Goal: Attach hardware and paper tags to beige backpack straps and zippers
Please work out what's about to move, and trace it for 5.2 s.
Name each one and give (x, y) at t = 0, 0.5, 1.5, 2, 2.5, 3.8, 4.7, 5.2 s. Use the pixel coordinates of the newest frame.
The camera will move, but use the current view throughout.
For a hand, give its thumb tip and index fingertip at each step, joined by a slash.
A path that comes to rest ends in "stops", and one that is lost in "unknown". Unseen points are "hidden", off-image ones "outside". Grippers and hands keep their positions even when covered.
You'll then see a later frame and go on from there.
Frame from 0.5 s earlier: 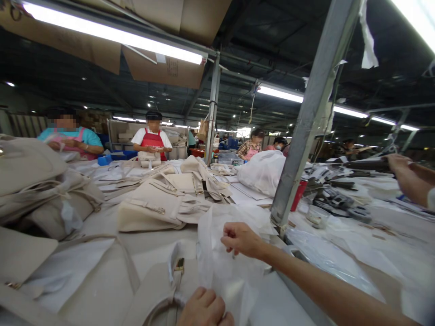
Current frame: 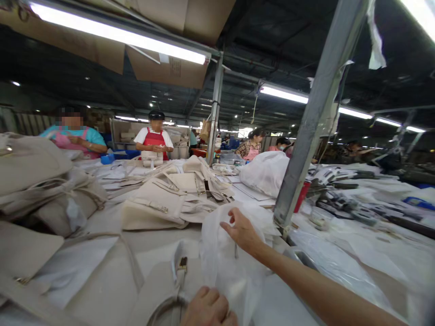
beige backpack: hidden (169, 309) outside outside outside outside hidden hidden
translucent white plastic bag: (235, 258) (235, 257) (228, 251) (229, 250) (232, 258) (235, 252) (234, 256) (234, 256)
small white paper tag: hidden hidden hidden hidden hidden (223, 270) outside outside
right hand: (224, 224)/(223, 219) (226, 236)/(223, 243) (237, 258)/(232, 257) (227, 254)/(227, 262) (238, 249)/(243, 251) (239, 241)/(238, 233) unknown

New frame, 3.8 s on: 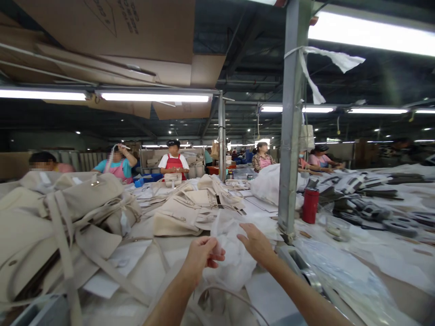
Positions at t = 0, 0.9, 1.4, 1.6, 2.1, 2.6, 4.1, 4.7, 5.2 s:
beige backpack: (211, 310) outside outside outside outside outside outside stops
small white paper tag: (219, 248) outside outside outside outside outside outside outside outside
left hand: (219, 237)/(219, 249) outside outside outside outside outside outside outside outside
right hand: (235, 235)/(236, 231) outside outside outside outside outside outside outside outside

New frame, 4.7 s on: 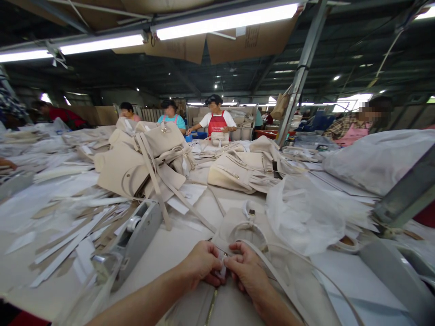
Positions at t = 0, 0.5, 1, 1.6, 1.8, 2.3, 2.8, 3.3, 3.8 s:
beige backpack: (230, 294) (229, 295) (230, 297) (231, 300) stops
left hand: (224, 271)/(221, 258) (223, 265)/(221, 259) (228, 263)/(222, 261) (226, 267)/(222, 262) (227, 267)/(225, 264) (226, 266)/(224, 262) (225, 268)/(226, 266) (223, 269)/(225, 261) (231, 269)/(224, 261)
right hand: (224, 258)/(229, 249) (223, 259)/(229, 252) (222, 259)/(228, 259) (227, 252)/(227, 256) (227, 245)/(228, 254) (223, 255)/(227, 250) (225, 258)/(223, 249) (220, 271)/(223, 243) (225, 255)/(225, 247)

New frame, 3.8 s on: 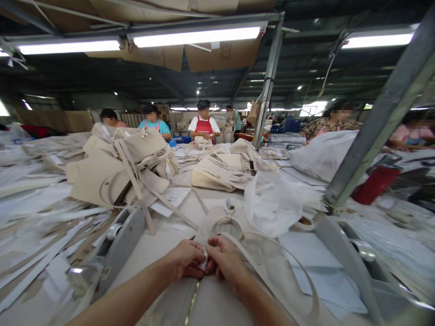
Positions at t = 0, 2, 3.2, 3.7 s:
beige backpack: (212, 290) hidden (214, 269) (215, 275)
right hand: (206, 249)/(206, 243) outside (208, 258)/(214, 258) (210, 262)/(214, 260)

